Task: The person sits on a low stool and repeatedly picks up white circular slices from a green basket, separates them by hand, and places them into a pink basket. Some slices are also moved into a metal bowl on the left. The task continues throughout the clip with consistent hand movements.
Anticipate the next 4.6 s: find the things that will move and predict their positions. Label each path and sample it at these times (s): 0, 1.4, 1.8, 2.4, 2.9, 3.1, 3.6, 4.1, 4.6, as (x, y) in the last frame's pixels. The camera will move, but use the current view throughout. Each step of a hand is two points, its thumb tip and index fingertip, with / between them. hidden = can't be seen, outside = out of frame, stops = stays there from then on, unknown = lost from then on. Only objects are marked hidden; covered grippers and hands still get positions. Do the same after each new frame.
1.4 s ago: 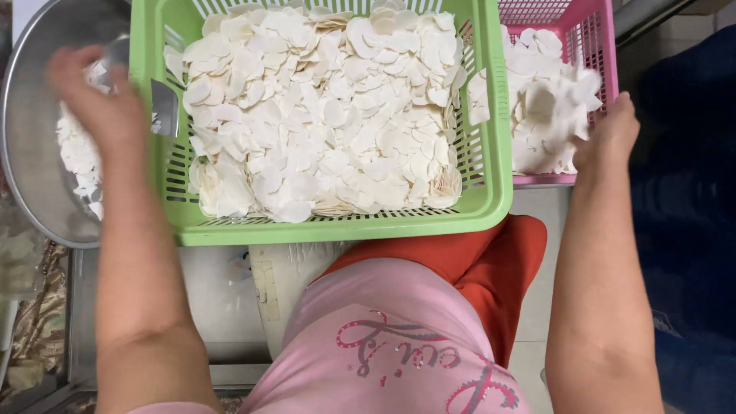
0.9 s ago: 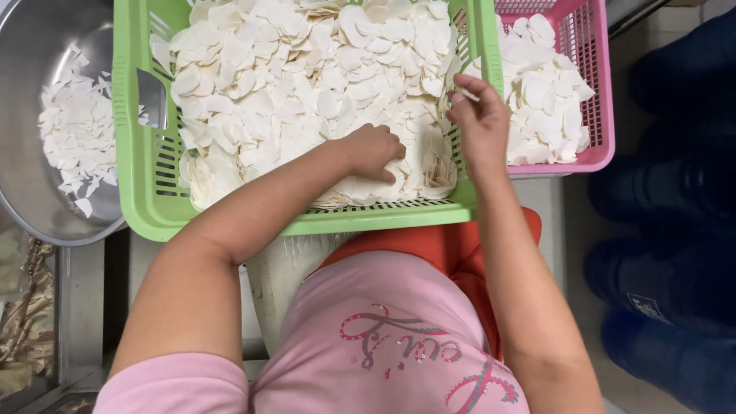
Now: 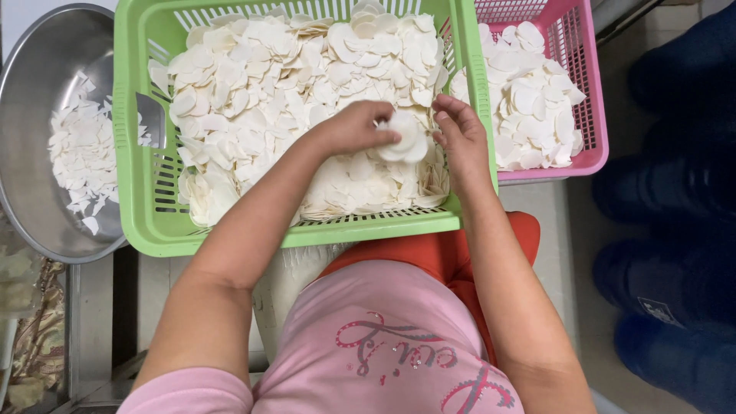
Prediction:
bunch of white slices: (403, 137) (406, 124) (403, 126) (408, 124) (407, 128) (416, 123) (546, 93) hidden hidden
left hand: (397, 141)/(391, 131) (389, 109)/(393, 105) (397, 117)/(393, 107) (390, 122)/(391, 106) (388, 117)/(390, 109) (386, 113)/(393, 105) (366, 122)/(378, 119) (389, 139)/(400, 140) (402, 157)/(394, 147)
right hand: (442, 115)/(439, 97) (410, 127)/(419, 105) (407, 131)/(416, 110) (411, 127)/(421, 109) (407, 126)/(417, 104) (417, 122)/(431, 99) (560, 97)/(569, 77) (512, 88)/(528, 63) (444, 119)/(452, 98)

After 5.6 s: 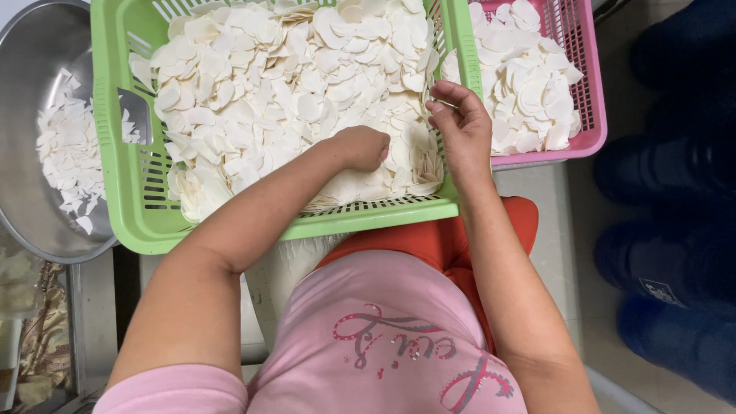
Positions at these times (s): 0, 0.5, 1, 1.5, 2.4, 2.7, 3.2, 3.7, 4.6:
left hand: (381, 156)/(378, 157) (371, 182)/(372, 170) (365, 180)/(372, 173) (367, 181)/(378, 170) (378, 64)/(375, 82) (365, 100)/(376, 80) (380, 91)/(377, 87) (377, 102)/(380, 88) (367, 95)/(375, 78)
right hand: (434, 104)/(440, 83) (434, 105)/(439, 84) (434, 107)/(440, 85) (432, 107)/(438, 86) (406, 96)/(417, 80) (408, 100)/(417, 81) (402, 117)/(414, 85) (417, 109)/(410, 87) (411, 112)/(416, 87)

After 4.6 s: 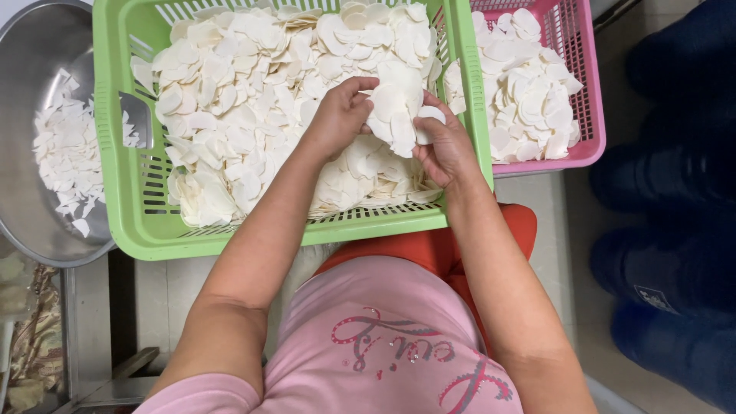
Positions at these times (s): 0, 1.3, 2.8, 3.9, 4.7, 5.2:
bunch of white slices: (401, 110) (394, 114) (488, 74) hidden hidden hidden
left hand: (370, 102)/(378, 85) (373, 94)/(377, 96) (375, 47)/(398, 33) (191, 93)/(177, 69) (314, 174)/(324, 167) (319, 146)/(326, 139)
right hand: (414, 119)/(418, 94) (396, 130)/(414, 94) (477, 82)/(503, 54) (380, 123)/(372, 105) (343, 187)/(347, 168) (329, 190)/(341, 166)

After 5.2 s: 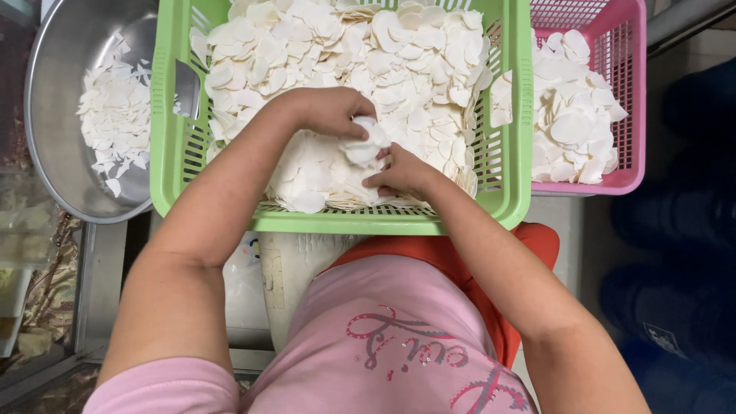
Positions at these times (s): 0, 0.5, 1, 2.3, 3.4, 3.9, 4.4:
bunch of white slices: (366, 140) (388, 115) (416, 103) (453, 102) (461, 125) (468, 100) (601, 107)
left hand: (365, 138)/(370, 132) (385, 100)/(391, 100) (401, 100)/(413, 83) (442, 69)/(444, 71) (467, 111)/(465, 108) (138, 12)/(141, 23) (83, 61)/(69, 36)
right hand: (365, 183)/(378, 162) (369, 181)/(368, 159) (452, 130)/(453, 120) (493, 92)/(469, 86) (492, 88)/(461, 90) (474, 103)/(480, 93) (610, 106)/(630, 100)

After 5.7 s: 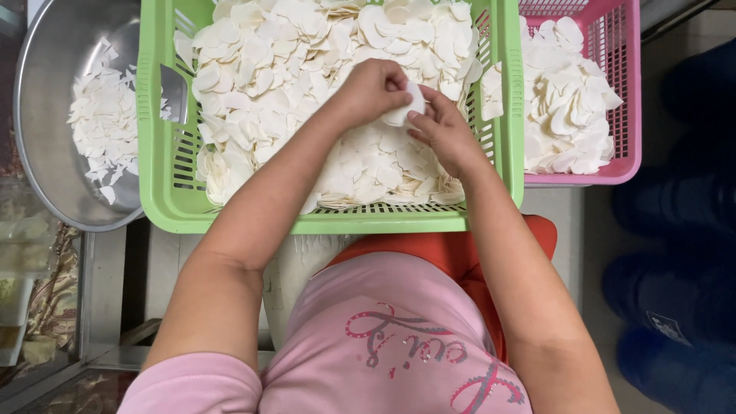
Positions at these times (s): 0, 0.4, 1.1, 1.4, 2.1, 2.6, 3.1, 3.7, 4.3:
small bunch of white slices: (404, 105) (442, 98) (441, 98) (437, 112) (432, 114) (433, 112) (417, 111) (433, 96) (502, 78)
left hand: (412, 99)/(407, 94) (379, 113)/(388, 116) (383, 113)/(392, 119) (197, 41)/(211, 23) (391, 170)/(386, 148) (396, 180)/(398, 173) (433, 99)/(432, 93) (424, 86)/(436, 64) (415, 70)/(417, 48)
right hand: (410, 114)/(416, 88) (445, 106)/(449, 84) (446, 104)/(453, 81) (438, 110)/(436, 94) (435, 108)/(438, 96) (435, 107)/(438, 94) (449, 87)/(432, 89) (456, 83)/(450, 78) (493, 84)/(516, 59)

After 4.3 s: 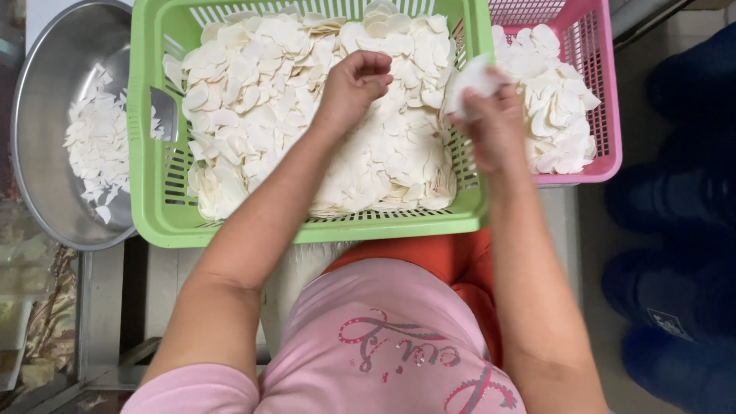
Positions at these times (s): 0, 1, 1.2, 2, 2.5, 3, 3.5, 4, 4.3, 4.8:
bunch of white slices: hidden hidden hidden (394, 111) (401, 112) (402, 112) (410, 116) (416, 117) (422, 119) (427, 116)
left hand: (389, 84)/(390, 63) (396, 186)/(420, 159) (408, 183)/(421, 164) (391, 113)/(394, 95) (373, 100)/(388, 87) (376, 109)/(385, 90) (392, 112)/(411, 93) (391, 99)/(393, 93) (372, 97)/(378, 91) (360, 101)/(369, 92)
right hand: (464, 94)/(485, 69) (501, 97)/(519, 69) (484, 100)/(498, 75) (435, 113)/(446, 86) (414, 121)/(426, 96) (412, 124)/(428, 97) (439, 96)/(434, 89) (430, 104)/(440, 90) (428, 100)/(439, 84) (437, 108)/(442, 94)

